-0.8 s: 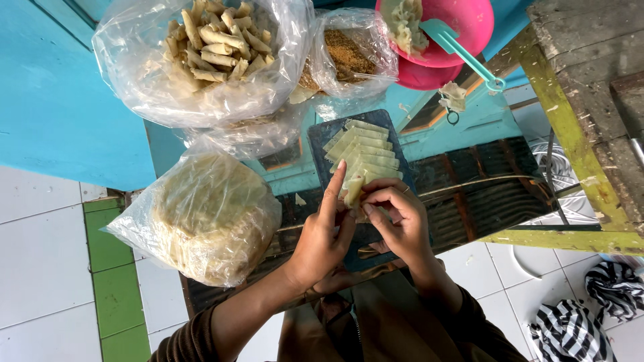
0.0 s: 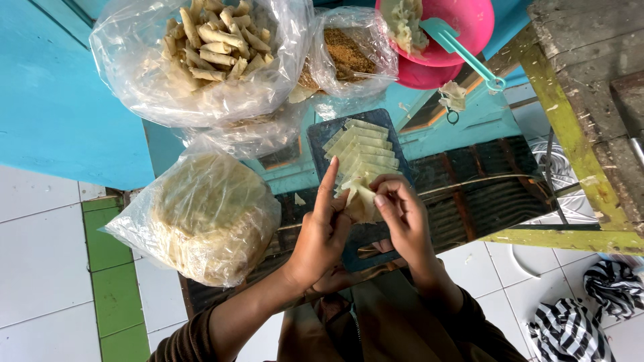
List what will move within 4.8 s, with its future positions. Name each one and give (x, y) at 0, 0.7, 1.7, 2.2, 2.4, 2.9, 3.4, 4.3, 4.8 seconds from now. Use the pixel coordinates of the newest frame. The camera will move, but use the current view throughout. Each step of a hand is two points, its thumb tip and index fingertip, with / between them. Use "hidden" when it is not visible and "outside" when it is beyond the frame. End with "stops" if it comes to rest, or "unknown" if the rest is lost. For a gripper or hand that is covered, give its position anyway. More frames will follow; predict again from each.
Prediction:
small stack of pale pastry wrappers: (359, 200) (353, 208) (326, 191) (347, 221) (362, 240) hidden hidden (349, 218) (357, 194)
thin pale pastry wrapper: hidden (393, 195) (383, 216) (383, 221) (387, 220) (384, 219) stops
left hand: (344, 215)/(329, 162) (333, 209)/(333, 170) (310, 199)/(301, 162) (331, 214)/(343, 186) (355, 239)/(375, 216) (351, 237)/(372, 200) (352, 235)/(372, 203) (341, 213)/(351, 181) (352, 214)/(344, 171)
right hand: (380, 197)/(377, 194) (411, 183)/(395, 174) (374, 244)/(362, 222) (391, 205)/(383, 194) (394, 204)/(370, 193) (383, 200)/(373, 194) (379, 197)/(373, 189) (465, 145)/(469, 139) (365, 215)/(369, 205)

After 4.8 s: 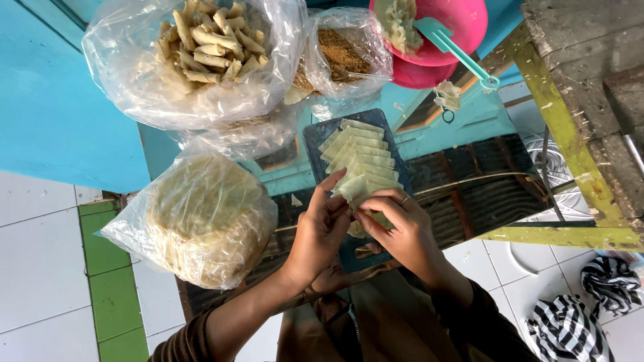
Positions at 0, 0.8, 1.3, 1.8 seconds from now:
small stack of pale pastry wrappers: (353, 193) (361, 206) (345, 212) (324, 204)
thin pale pastry wrapper: hidden hidden (380, 204) (407, 184)
left hand: (349, 214)/(340, 171) (344, 203)/(339, 175) (328, 199)/(330, 183) (311, 194)/(310, 182)
right hand: (361, 214)/(366, 204) (388, 195)/(381, 194) (403, 187)/(385, 179) (415, 198)/(418, 169)

